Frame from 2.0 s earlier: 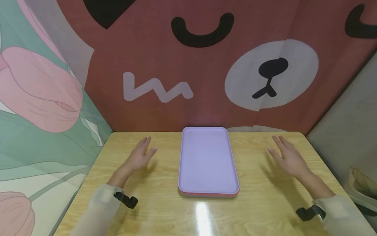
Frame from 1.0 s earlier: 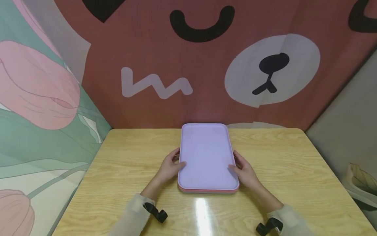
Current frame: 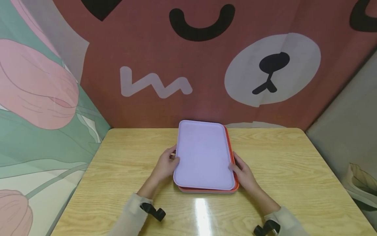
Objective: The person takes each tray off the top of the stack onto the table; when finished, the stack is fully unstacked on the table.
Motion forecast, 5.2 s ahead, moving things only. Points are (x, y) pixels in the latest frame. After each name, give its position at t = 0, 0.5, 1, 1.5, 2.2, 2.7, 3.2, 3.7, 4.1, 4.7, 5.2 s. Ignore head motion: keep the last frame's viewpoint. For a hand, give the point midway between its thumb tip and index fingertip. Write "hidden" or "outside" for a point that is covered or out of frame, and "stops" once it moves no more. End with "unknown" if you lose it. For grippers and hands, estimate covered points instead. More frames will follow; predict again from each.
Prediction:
lavender plastic tray: (203, 154) (200, 154) (196, 155) (181, 153) (143, 153) (126, 155) (123, 156) stops
left hand: (180, 151) (176, 158) (172, 159) (156, 157) (117, 158) (100, 161) (98, 160) (94, 162) (93, 161) (111, 152) (152, 156)

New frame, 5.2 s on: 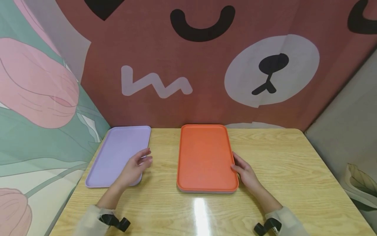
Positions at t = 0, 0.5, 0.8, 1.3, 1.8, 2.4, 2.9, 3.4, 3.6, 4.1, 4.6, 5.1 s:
orange plastic tray: (206, 157) (206, 157) (206, 157) (197, 156) (179, 154) (172, 154) (172, 153) (175, 154) (178, 154) (179, 155) (192, 158) (222, 155)
left hand: (151, 155) (174, 159) (182, 162) (173, 162) (154, 160) (148, 160) (148, 157) (147, 159) stops
right hand: (233, 158) (233, 159) (232, 160) (223, 160) (203, 157) (197, 156) (198, 154) (202, 155) (203, 159) (207, 160) (222, 160) (255, 162)

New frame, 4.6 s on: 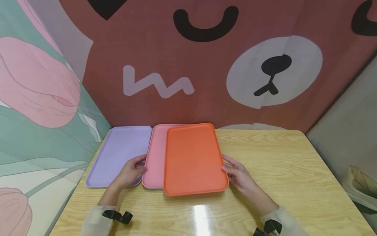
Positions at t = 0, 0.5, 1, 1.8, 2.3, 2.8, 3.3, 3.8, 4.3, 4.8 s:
orange plastic tray: (193, 159) (223, 156) (232, 158) (227, 157) stops
pink plastic tray: (173, 155) (173, 155) (173, 155) (173, 155) (173, 155) (173, 155) (173, 155) (173, 155) (173, 155) (187, 161)
right hand: (224, 161) (257, 164) (265, 165) (256, 162) (259, 161) (240, 159) (212, 160) (201, 164) (202, 166) (217, 160)

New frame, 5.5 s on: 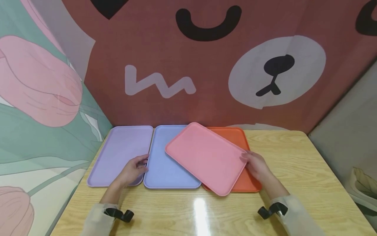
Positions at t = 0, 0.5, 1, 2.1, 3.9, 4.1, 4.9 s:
pink plastic tray: (207, 157) (208, 157) (214, 153) hidden (287, 148) stops
right hand: (245, 153) (242, 161) (248, 162) unknown

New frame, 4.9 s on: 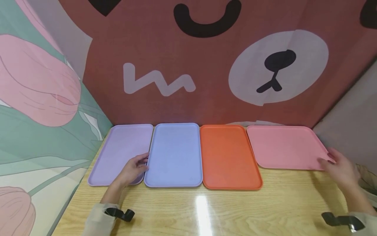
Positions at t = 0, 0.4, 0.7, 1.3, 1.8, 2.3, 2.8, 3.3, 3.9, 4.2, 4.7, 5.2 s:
light blue plastic tray: (175, 154) (175, 154) (175, 154) (175, 154) (175, 154) (175, 154) (186, 156) (203, 157) (208, 155) (207, 155) (205, 156) (204, 157)

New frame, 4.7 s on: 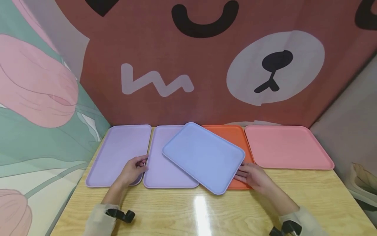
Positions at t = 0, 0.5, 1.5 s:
light blue plastic tray: (204, 156) (203, 157) (216, 155)
right hand: (238, 164) (232, 170) (256, 159)

